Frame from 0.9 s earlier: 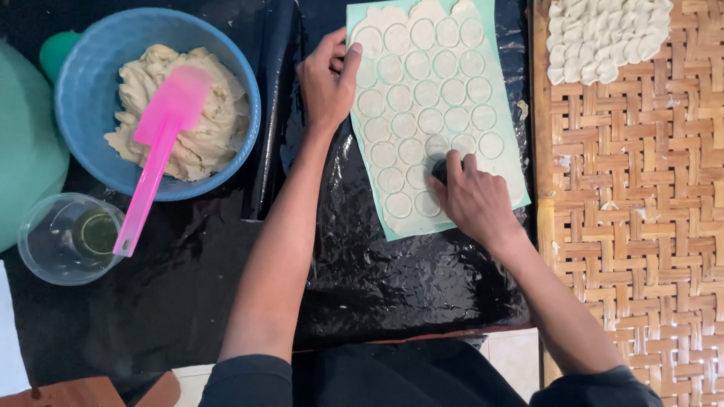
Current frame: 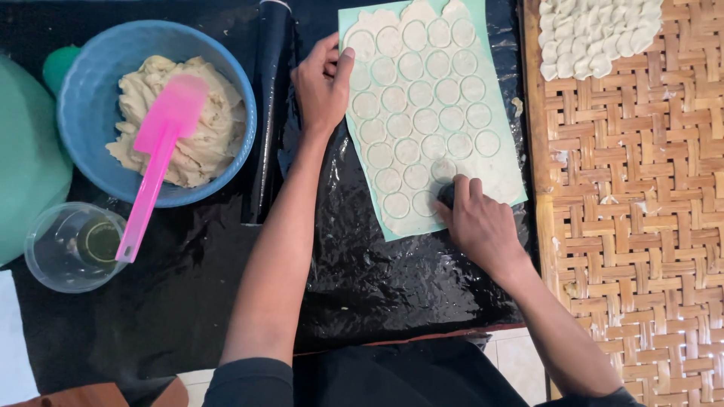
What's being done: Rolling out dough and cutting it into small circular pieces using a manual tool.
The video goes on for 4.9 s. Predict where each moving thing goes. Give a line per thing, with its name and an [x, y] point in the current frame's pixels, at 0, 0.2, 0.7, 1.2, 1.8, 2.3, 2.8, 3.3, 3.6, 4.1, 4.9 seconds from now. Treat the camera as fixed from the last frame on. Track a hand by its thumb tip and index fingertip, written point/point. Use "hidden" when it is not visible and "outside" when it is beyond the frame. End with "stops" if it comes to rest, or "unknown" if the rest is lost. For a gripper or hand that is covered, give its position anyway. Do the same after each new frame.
small dark round cutter: [447, 194] [444, 196] [447, 192] [461, 190] [453, 167] [438, 157] [438, 157] [445, 184] [440, 187] [482, 166] [472, 163]
green mat with rolled dough: [429, 116] [429, 116] [429, 116] [435, 117] [407, 97] [413, 96] [416, 94] stops
left hand: [348, 51]/[340, 35] [347, 51]/[340, 34] [339, 58]/[339, 24] [353, 104]/[356, 74] [331, 75]/[330, 53] [346, 81]/[338, 52] [346, 82]/[337, 51] [347, 84]/[338, 55] [346, 82]/[337, 51] [348, 83]/[340, 53] [351, 80]/[343, 48]
right hand: [433, 207]/[457, 186] [435, 201]/[464, 188] [435, 195]/[465, 189] [445, 192]/[475, 193] [443, 175]/[468, 148] [426, 163]/[458, 156] [427, 165]/[459, 146] [433, 197]/[455, 175] [432, 194]/[460, 176] [468, 176]/[494, 161] [459, 170]/[486, 162]

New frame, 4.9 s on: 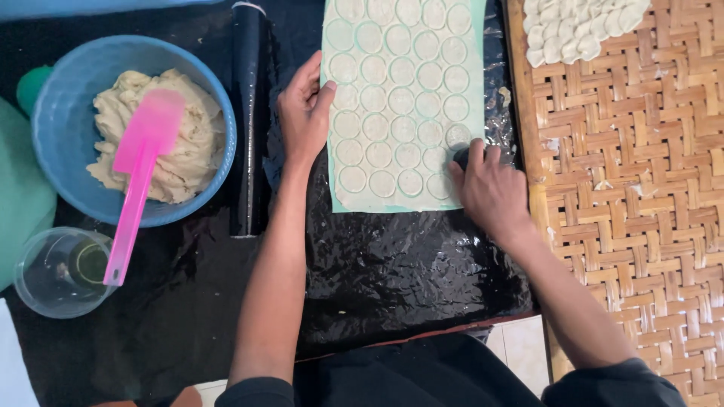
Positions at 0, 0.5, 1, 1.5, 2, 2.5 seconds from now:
small dark round cutter: [463, 159] [445, 181] [437, 183] [472, 172] [467, 186] [462, 187]
right hand: [450, 167]/[477, 157] [437, 195]/[457, 167] [426, 194]/[454, 177] [458, 186]/[482, 162] [452, 195]/[478, 178] [452, 195]/[480, 183]

